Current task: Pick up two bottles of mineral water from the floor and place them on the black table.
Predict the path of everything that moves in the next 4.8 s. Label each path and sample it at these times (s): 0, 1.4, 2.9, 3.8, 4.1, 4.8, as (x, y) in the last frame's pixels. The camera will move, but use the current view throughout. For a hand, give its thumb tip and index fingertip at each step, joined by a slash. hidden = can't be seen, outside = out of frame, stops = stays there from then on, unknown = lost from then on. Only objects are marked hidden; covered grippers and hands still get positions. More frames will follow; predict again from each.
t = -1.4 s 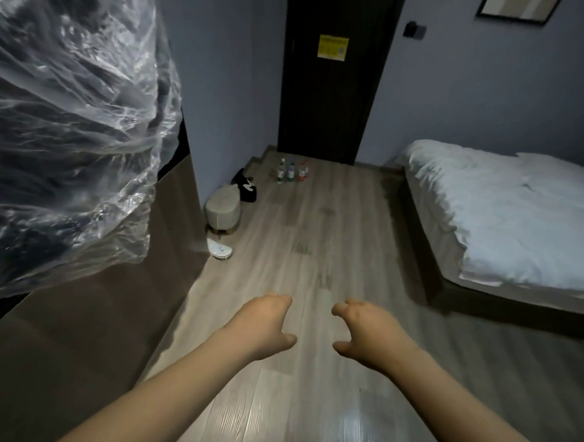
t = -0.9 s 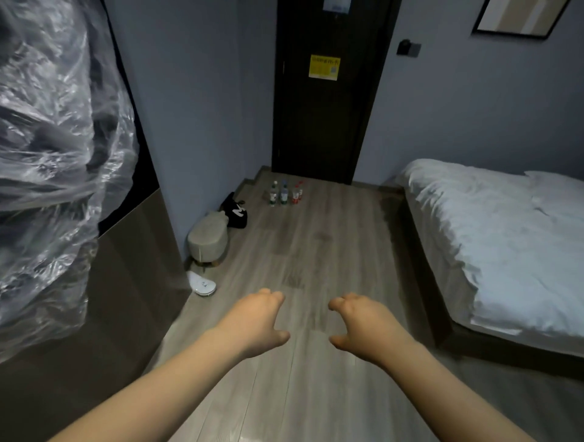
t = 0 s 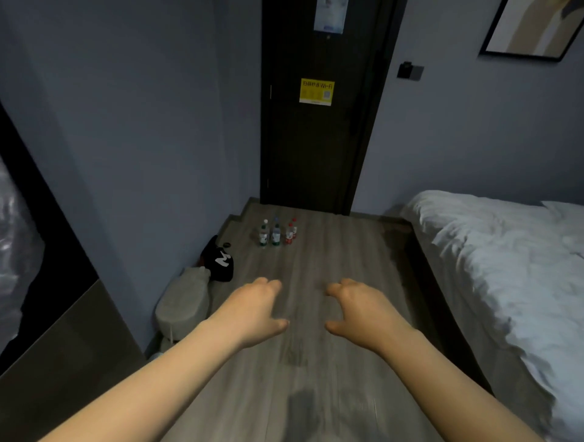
left hand: (291, 318)/(279, 289) (299, 160)/(297, 155) (292, 170)/(288, 168) (284, 230)/(278, 224) stops
right hand: (323, 319)/(324, 291) (311, 168)/(311, 160) (304, 171)/(304, 169) (295, 229)/(295, 225) (293, 235)/(293, 229) (287, 232)/(289, 227)

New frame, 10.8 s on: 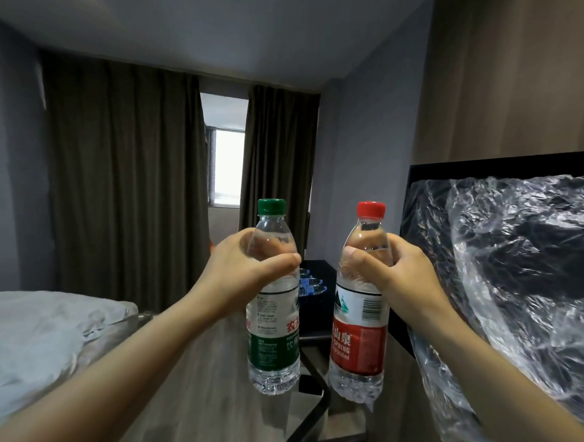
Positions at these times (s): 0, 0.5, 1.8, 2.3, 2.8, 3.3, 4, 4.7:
green-capped water bottle: (273, 298) (274, 245) (319, 230) (324, 243) (330, 270) (330, 291) (334, 300) (337, 292)
red-capped water bottle: (362, 303) (316, 248) (337, 233) (340, 243) (348, 267) (351, 289) (352, 300) (352, 298)
left hand: (297, 259)/(287, 252) (288, 228)/(284, 225) (326, 222)/(324, 223) (330, 235)/(328, 236) (336, 260)/(332, 263) (339, 280)/(333, 281) (343, 288)/(335, 288) (343, 282)/(337, 282)
right hand: (348, 253)/(350, 249) (312, 226)/(316, 227) (336, 224)/(340, 227) (339, 235)/(342, 238) (345, 257)/(348, 262) (347, 279)/(351, 283) (348, 287)/(354, 294) (351, 287)/(357, 293)

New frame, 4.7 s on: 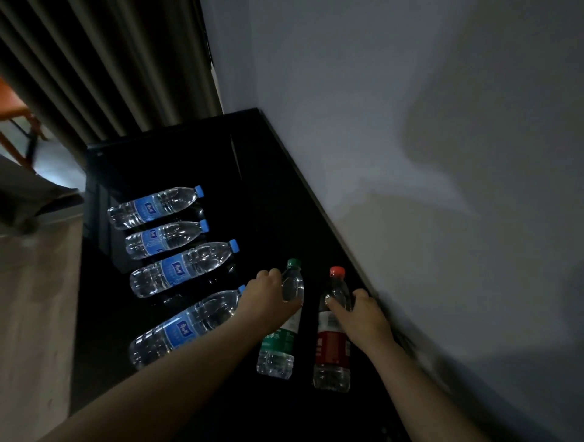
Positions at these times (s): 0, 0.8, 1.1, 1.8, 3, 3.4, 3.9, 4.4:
red-capped water bottle: (333, 331) (320, 332) (320, 332) (320, 332) hidden hidden hidden hidden
left hand: (301, 294)/(280, 281) outside/(245, 371) outside/(200, 428) unknown
right hand: (329, 297)/(350, 298) outside/(314, 404) outside unknown

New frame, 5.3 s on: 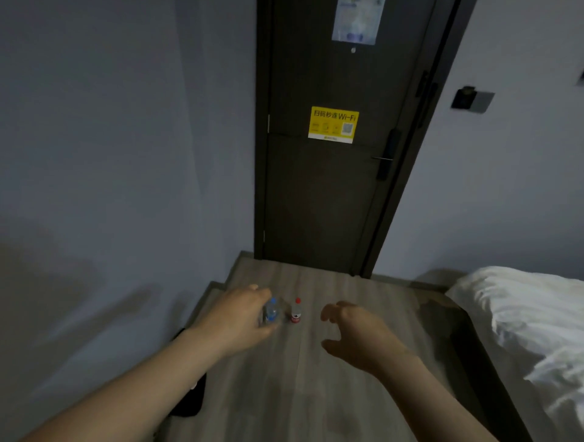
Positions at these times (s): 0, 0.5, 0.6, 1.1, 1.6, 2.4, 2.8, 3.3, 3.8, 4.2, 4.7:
green-capped water bottle: (253, 327) (253, 327) (253, 327) (253, 327) (253, 327) (253, 327) (252, 326) (252, 327) (251, 327) (252, 310) (253, 241)
blue-capped water bottle: (272, 310) (272, 310) (272, 310) (272, 310) (272, 310) (272, 310) (272, 310) (272, 310) (273, 311) (275, 294) (281, 227)
left hand: (281, 319)/(277, 302) (270, 256)/(268, 251) (269, 252)/(267, 249) (276, 244)/(272, 243) (264, 269)/(257, 267) (260, 322)/(251, 313) (259, 327)/(253, 317) (260, 326)/(253, 318) (257, 326)/(253, 319) (258, 304)/(253, 300) (259, 232)/(255, 231)
right hand: (318, 341)/(315, 316) (299, 271)/(298, 259) (298, 267)/(297, 256) (303, 247)/(301, 241) (290, 265)/(288, 259) (278, 315)/(278, 306) (276, 319)/(278, 307) (268, 312)/(270, 304) (269, 313)/(272, 305) (271, 295)/(273, 287) (275, 225)/(278, 215)

